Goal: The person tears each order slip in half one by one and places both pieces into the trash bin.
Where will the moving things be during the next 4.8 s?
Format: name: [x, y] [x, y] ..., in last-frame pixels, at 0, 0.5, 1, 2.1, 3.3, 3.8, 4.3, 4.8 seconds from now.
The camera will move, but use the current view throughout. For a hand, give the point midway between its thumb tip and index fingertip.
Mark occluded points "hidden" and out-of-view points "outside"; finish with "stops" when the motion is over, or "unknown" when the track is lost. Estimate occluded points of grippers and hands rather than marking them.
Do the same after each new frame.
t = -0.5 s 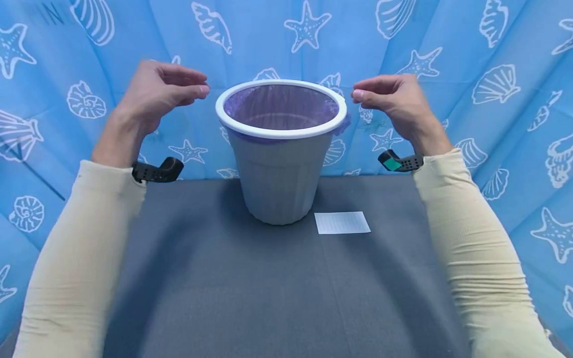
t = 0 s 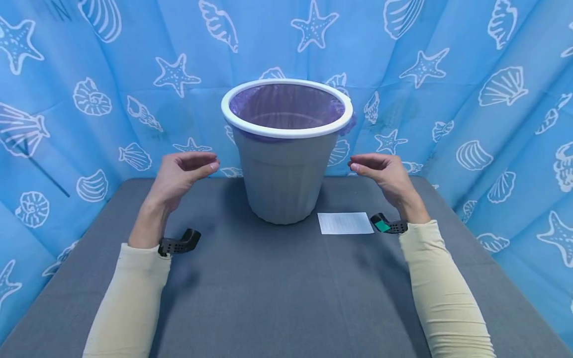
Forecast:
white paper order slip: [346, 223] [346, 223] [346, 223] [319, 237] [281, 259] [284, 255] stops
left hand: [223, 160] [233, 187] [239, 199] [258, 217] [282, 247] [285, 240] stops
right hand: [356, 162] [361, 192] [358, 205] [326, 233] [288, 250] [290, 240] stops

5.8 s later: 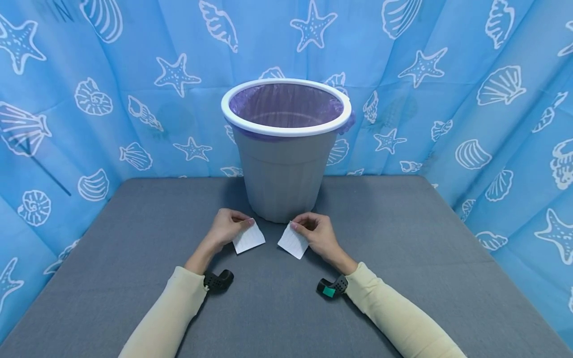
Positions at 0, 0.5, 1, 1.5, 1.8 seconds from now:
white paper order slip: [294, 241] [298, 234] [336, 194] [385, 123] [393, 85]
half of white paper order slip: [248, 237] [248, 229] [210, 189] [156, 107] [160, 73]
left hand: [258, 222] [260, 212] [219, 170] [166, 85] [171, 50]
right hand: [298, 224] [301, 218] [342, 176] [392, 102] [401, 60]

